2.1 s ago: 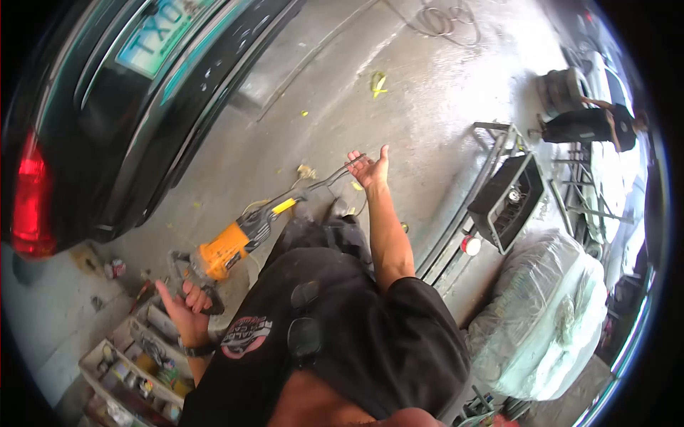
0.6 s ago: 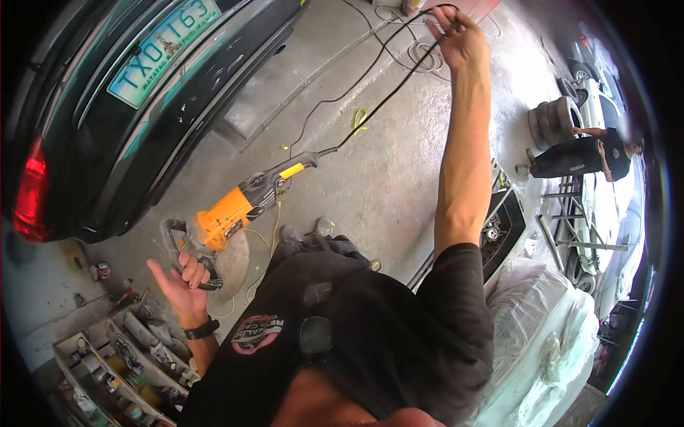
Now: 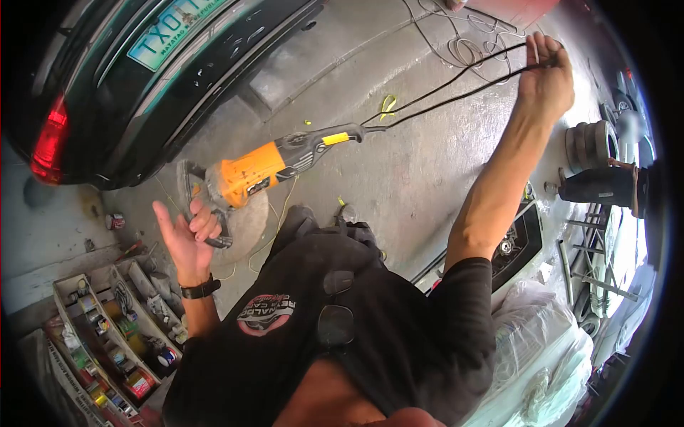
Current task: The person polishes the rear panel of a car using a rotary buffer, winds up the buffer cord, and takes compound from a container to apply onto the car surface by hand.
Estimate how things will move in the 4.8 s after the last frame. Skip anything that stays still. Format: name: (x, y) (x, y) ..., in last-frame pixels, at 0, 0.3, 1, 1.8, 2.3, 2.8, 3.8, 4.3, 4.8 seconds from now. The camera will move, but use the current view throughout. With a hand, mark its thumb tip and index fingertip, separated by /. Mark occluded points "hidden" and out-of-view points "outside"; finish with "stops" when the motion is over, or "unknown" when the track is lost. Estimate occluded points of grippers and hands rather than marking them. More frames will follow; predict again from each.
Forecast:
orange rotary buffer with wool pad: (252, 174) (261, 182) (260, 181) (275, 107) (295, 60) (280, 104) (242, 142) (271, 114) (316, 78)
black power cord: (470, 93) (505, 140) (497, 194) (412, 228) (415, 203) (431, 197) (419, 205) stops
left hand: (152, 203)/(193, 211) (152, 192)/(196, 208) (163, 172)/(198, 194) (254, 104)/(247, 118) (299, 61)/(298, 71) (291, 102)/(291, 113) (216, 132)/(217, 141) (274, 113)/(261, 119) (311, 94)/(300, 94)
right hand: (560, 53)/(549, 42) (619, 139)/(613, 122) (611, 235)/(602, 222) (460, 235)/(454, 234) (456, 185)/(451, 192) (372, 153)/(379, 157) (279, 173)/(293, 140) (285, 146)/(283, 136) (314, 119)/(317, 118)

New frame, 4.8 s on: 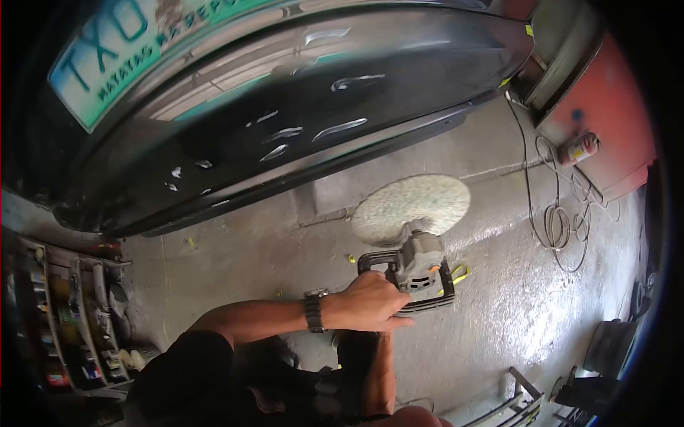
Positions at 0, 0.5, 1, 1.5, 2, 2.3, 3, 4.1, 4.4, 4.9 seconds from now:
orange rotary buffer with wool pad: (421, 262) (376, 251) (255, 265) (198, 247) (324, 198) (257, 208) (307, 219) (287, 219) (213, 250) (295, 216)
left hand: (408, 322)/(390, 305) (326, 352)/(311, 329) (233, 370)/(216, 353) (205, 324)/(185, 320) (323, 297)/(288, 293) (257, 305)/(213, 288) (298, 309)/(241, 284) (297, 307)/(240, 291) (222, 335)/(177, 313) (304, 299)/(252, 291)
right hand: (378, 307)/(382, 303) (367, 292)/(381, 281) (307, 306)/(328, 283) (249, 278)/(261, 245) (296, 249)/(308, 228) (278, 258)/(292, 235) (297, 266)/(311, 235) (279, 262)/(289, 241) (248, 274)/(257, 244) (279, 261)/(287, 238)

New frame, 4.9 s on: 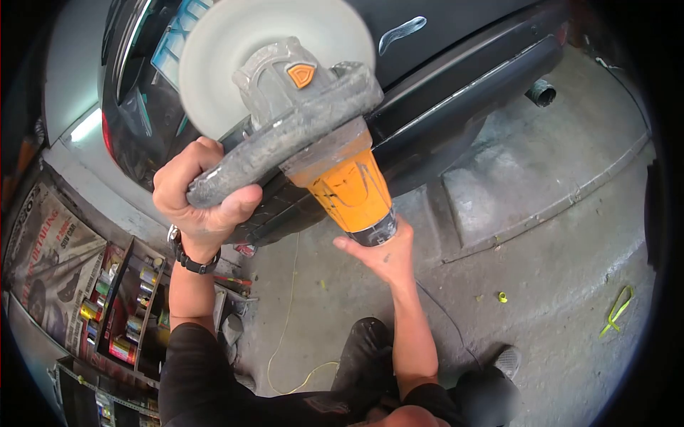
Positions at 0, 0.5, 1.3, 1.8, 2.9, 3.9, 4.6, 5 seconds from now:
orange rotary buffer with wool pad: (312, 128) (276, 181) (314, 173) (306, 177) (279, 184) (268, 170) (311, 156) (268, 181)
left hand: (258, 188)/(212, 178) (286, 256)/(238, 249) (302, 257)/(290, 257) (297, 259)/(290, 259) (289, 261)/(236, 256) (250, 259)/(201, 229) (344, 258)/(261, 222) (298, 268)/(233, 249)
right hand: (339, 239)/(357, 214) (296, 254)/(309, 226) (280, 247)/(289, 223) (274, 244)/(282, 220) (281, 259)/(292, 239) (301, 260)/(315, 234) (303, 244)/(316, 215) (296, 255)/(305, 223)

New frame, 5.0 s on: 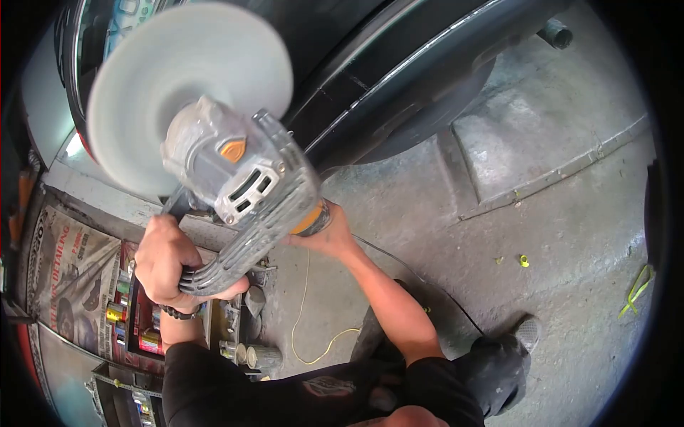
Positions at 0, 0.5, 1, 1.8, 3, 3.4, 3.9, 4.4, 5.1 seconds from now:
orange rotary buffer with wool pad: (230, 165) (279, 129) (278, 133) (227, 216) (242, 204) (235, 231) (275, 157) (242, 197) (243, 189)
left hand: (259, 279)/(189, 262) (307, 251)/(223, 250) (250, 266)/(222, 257) (242, 286)/(200, 293) (232, 301)/(226, 293) (255, 297)/(222, 302) (238, 285)/(229, 279) (224, 291)/(204, 291) (227, 282)/(190, 286)
right hand: (284, 239)/(293, 199) (286, 225)/(291, 195) (268, 228)/(271, 203) (261, 269)/(264, 235) (234, 265)/(239, 229) (239, 286)/(237, 261) (240, 244)/(242, 207) (238, 263)/(240, 233) (255, 258)/(254, 238)

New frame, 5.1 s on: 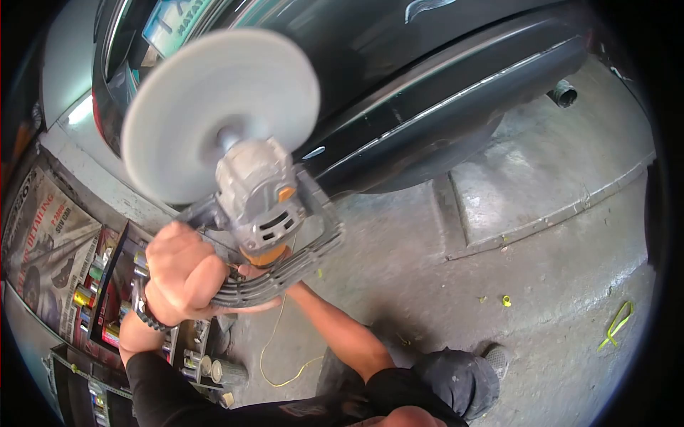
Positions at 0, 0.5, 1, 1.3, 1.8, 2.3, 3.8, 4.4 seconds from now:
orange rotary buffer with wool pad: (259, 194) (270, 161) (290, 149) (283, 140) (319, 121) (268, 187) (279, 202) (377, 106)
left hand: (243, 283)/(205, 279) (274, 270)/(199, 253) (265, 256)/(186, 233) (250, 240)/(177, 224) (253, 223)/(194, 216) (200, 275)/(198, 260) (205, 277)/(197, 267) (291, 188)/(225, 186)
right hand: (249, 268)/(251, 249) (265, 253)/(280, 228) (292, 265)/(307, 243) (298, 263)/(315, 241) (353, 272)/(382, 239) (339, 285)/(373, 251) (362, 299)/(401, 272) (431, 269)/(444, 251)

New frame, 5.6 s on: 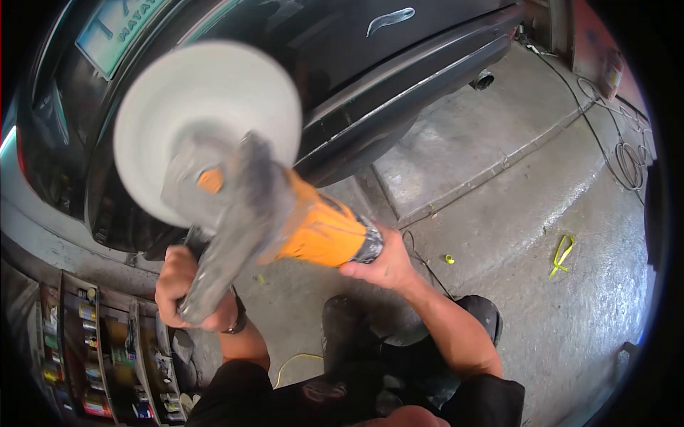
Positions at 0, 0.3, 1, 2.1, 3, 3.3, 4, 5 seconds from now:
orange rotary buffer with wool pad: (256, 203) (226, 237) (263, 168) (300, 163) (187, 284) (205, 285) (345, 205) (197, 291)
left hand: (208, 316)/(197, 284) (181, 347)/(181, 306) (220, 285)/(194, 279) (244, 305)/(221, 279) (163, 341)/(167, 322) (165, 344)/(182, 324) (289, 299)/(261, 282) (171, 336)/(180, 329)
right hand: (338, 270)/(351, 234) (316, 285)/(332, 245) (357, 270)/(370, 244) (412, 276)/(423, 255) (269, 329)/(290, 283) (306, 348)/(324, 298) (460, 326)/(488, 287) (283, 340)/(301, 294)

